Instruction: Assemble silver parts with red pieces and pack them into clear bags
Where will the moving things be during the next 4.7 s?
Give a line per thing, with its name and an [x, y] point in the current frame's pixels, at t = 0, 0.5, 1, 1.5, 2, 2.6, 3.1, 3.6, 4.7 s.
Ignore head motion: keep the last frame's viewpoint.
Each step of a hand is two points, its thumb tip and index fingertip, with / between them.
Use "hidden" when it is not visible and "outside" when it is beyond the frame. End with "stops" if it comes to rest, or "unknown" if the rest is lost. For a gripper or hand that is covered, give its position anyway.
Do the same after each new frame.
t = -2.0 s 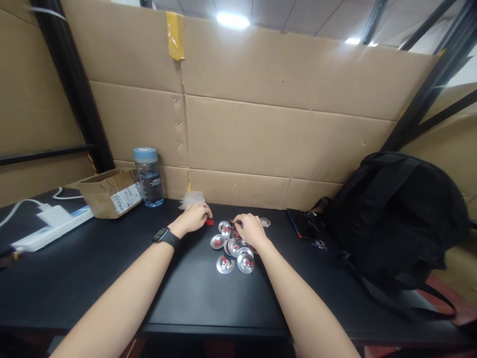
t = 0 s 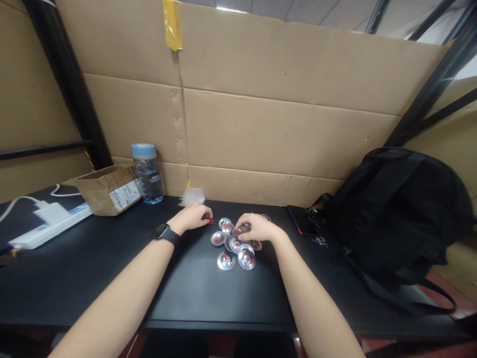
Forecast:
silver metal disc: [241, 230] [235, 223] [234, 223] [257, 215] [260, 217] [262, 217] [261, 218] hidden hidden
silver metal disc: [246, 235] [246, 235] [246, 235] [246, 235] [246, 235] [246, 235] [246, 235] [245, 234] [241, 214]
small red piece: [240, 231] [234, 221] [223, 221] [213, 221] [210, 220] [210, 220] hidden hidden hidden
left hand: [208, 221]/[211, 221] [233, 223]/[236, 223] [233, 224]/[233, 226] [211, 219]/[210, 220] [206, 219]/[209, 218] [209, 222]/[213, 219] [211, 223]/[214, 222] [213, 219]/[217, 215] [225, 218]/[228, 218]
right hand: [242, 237]/[237, 230] [239, 227]/[234, 227] [235, 227]/[231, 226] [258, 208]/[255, 213] [262, 211]/[261, 214] [263, 213]/[262, 215] [260, 216]/[259, 218] [244, 236]/[242, 234] [242, 213]/[240, 214]

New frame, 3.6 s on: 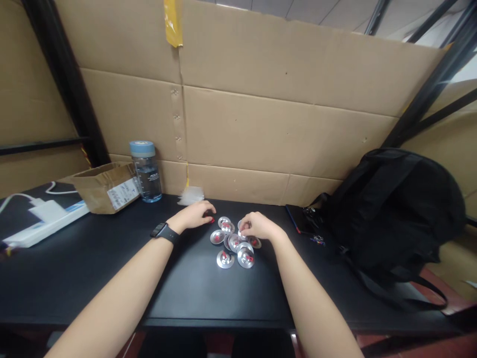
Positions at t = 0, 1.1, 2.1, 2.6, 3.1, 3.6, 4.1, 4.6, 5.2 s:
silver metal disc: [244, 233] [241, 213] [235, 212] [237, 214] [255, 210] [260, 215] [260, 218] hidden hidden
small red piece: hidden [243, 209] [235, 210] [235, 213] [217, 211] [209, 218] [210, 219] hidden hidden
left hand: [213, 218]/[216, 214] [225, 217]/[228, 217] [232, 211]/[234, 212] [231, 211]/[233, 212] [215, 208]/[215, 210] [207, 215]/[207, 217] [211, 222]/[214, 216] [217, 219]/[220, 216] [234, 221]/[236, 222]
right hand: [243, 234]/[241, 233] [241, 212]/[240, 213] [232, 222]/[231, 202] [233, 227]/[233, 211] [249, 216]/[255, 208] [256, 222]/[261, 215] [257, 220]/[257, 215] [247, 225]/[241, 224] [237, 223]/[235, 222]

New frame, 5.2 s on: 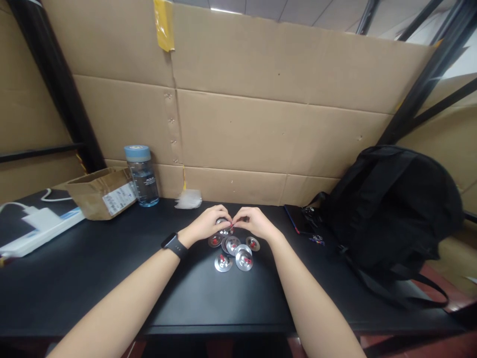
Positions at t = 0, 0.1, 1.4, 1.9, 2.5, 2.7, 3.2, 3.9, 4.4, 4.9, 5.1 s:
silver metal disc: [233, 224] [232, 224] [262, 215] [259, 218] [259, 219] [259, 219] [260, 220] [260, 220] [260, 220] hidden hidden
silver metal disc: [225, 230] [225, 230] [225, 230] [225, 230] [227, 230] [226, 227] [232, 222] [230, 214] [233, 215] [235, 212] [250, 209]
small red piece: [232, 223] [231, 223] [208, 221] [209, 223] hidden hidden hidden hidden hidden hidden hidden
small red piece: hidden hidden [224, 229] [224, 229] [227, 224] [228, 223] [230, 219] [229, 212] [230, 213] [224, 215] [214, 218]
left hand: [231, 224]/[233, 225] [232, 225]/[232, 226] [205, 219]/[204, 221] [210, 218]/[212, 218] [224, 228]/[224, 227] [224, 226]/[224, 226] [228, 217]/[228, 219] [224, 211]/[225, 211] [227, 215]/[229, 215] [220, 213]/[219, 216] [212, 214]/[211, 216]
right hand: [235, 225]/[232, 225] [233, 225]/[231, 225] [264, 211]/[264, 211] [260, 215]/[262, 214] [250, 213]/[250, 214] [232, 228]/[231, 222] [227, 234]/[225, 220] [226, 226]/[228, 210] [225, 226]/[228, 210] [232, 224]/[234, 210] [248, 217]/[250, 206]

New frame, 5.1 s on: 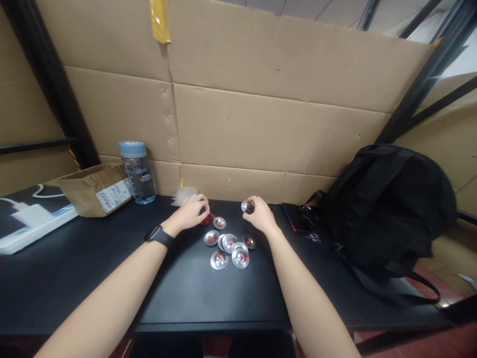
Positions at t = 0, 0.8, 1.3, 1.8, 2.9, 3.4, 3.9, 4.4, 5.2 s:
silver metal disc: [247, 207] [255, 215] hidden hidden hidden hidden hidden hidden hidden
silver metal disc: [219, 223] [219, 223] [221, 221] [222, 225] [224, 226] [222, 223] [220, 221] [221, 207] [234, 213]
small red piece: [220, 224] [220, 224] hidden hidden hidden hidden hidden [223, 209] [233, 211]
left hand: [209, 211]/[208, 213] [215, 218]/[219, 219] [215, 220]/[226, 224] [224, 224]/[221, 228] [226, 226]/[227, 230] [224, 224]/[222, 226] [222, 220]/[222, 221] [221, 201]/[221, 199] [232, 211]/[229, 205]
right hand: [245, 215]/[247, 203] [251, 219]/[256, 218] [252, 214]/[255, 210] [252, 214]/[254, 210] [235, 220]/[232, 213] [237, 219]/[234, 212] [238, 212]/[234, 204] [231, 224]/[234, 203] [237, 226]/[230, 204]

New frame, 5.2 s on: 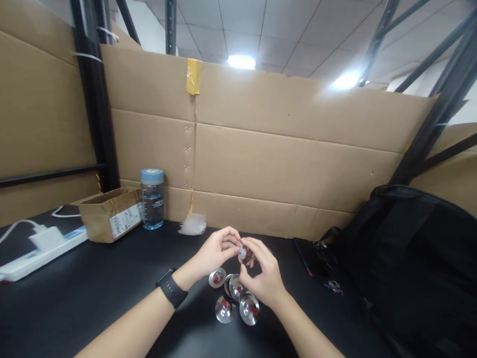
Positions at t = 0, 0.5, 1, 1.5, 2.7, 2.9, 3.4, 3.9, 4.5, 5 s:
silver metal disc: [244, 254] [267, 248] [266, 253] [265, 253] [268, 253] [268, 253] [268, 253] hidden hidden hidden
silver metal disc: [217, 277] [217, 277] [217, 277] [220, 274] [239, 258] [241, 258] [243, 256] [265, 245] [264, 251] [266, 251]
small red piece: [243, 250] [213, 247] [210, 253] hidden hidden hidden hidden hidden hidden hidden
small red piece: [216, 280] [216, 280] [216, 280] hidden [242, 257] [242, 256] [235, 246] [216, 245] [213, 255] hidden
left hand: [242, 249]/[239, 241] [214, 243]/[210, 242] [211, 245]/[211, 247] [216, 274]/[220, 280] [242, 252]/[238, 249] [242, 251]/[238, 250] [236, 242]/[232, 243] [216, 241]/[217, 239] [219, 246]/[221, 248] [253, 286]/[258, 283]
right hand: [246, 267]/[240, 241] [266, 254]/[261, 240] [265, 255]/[260, 249] [262, 259]/[257, 246] [240, 271]/[238, 248] [241, 270]/[237, 250] [246, 264]/[239, 245] [260, 249]/[263, 240] [259, 254]/[261, 248] [263, 255]/[260, 246]

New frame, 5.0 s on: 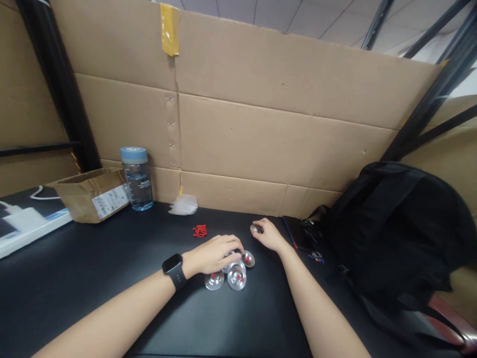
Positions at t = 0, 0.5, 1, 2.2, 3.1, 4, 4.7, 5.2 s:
silver metal disc: [248, 259] [248, 259] [250, 258] [245, 258] [236, 243] [235, 232] [237, 235] [253, 225]
small red piece: [247, 261] [247, 261] [250, 258] hidden hidden [236, 234] [231, 231] [202, 222]
left hand: [240, 258]/[246, 256] [237, 258]/[248, 256] [238, 256]/[252, 254] [242, 265]/[246, 263] [235, 247]/[240, 250] [230, 230]/[232, 223] [230, 226]/[227, 220] [202, 221]/[202, 215]
right hand: [254, 232]/[251, 224] [251, 234]/[249, 225] [251, 235]/[248, 226] [251, 235]/[248, 226] [250, 235]/[248, 226] [232, 244]/[230, 224] [231, 241]/[226, 223] [249, 229]/[250, 218]

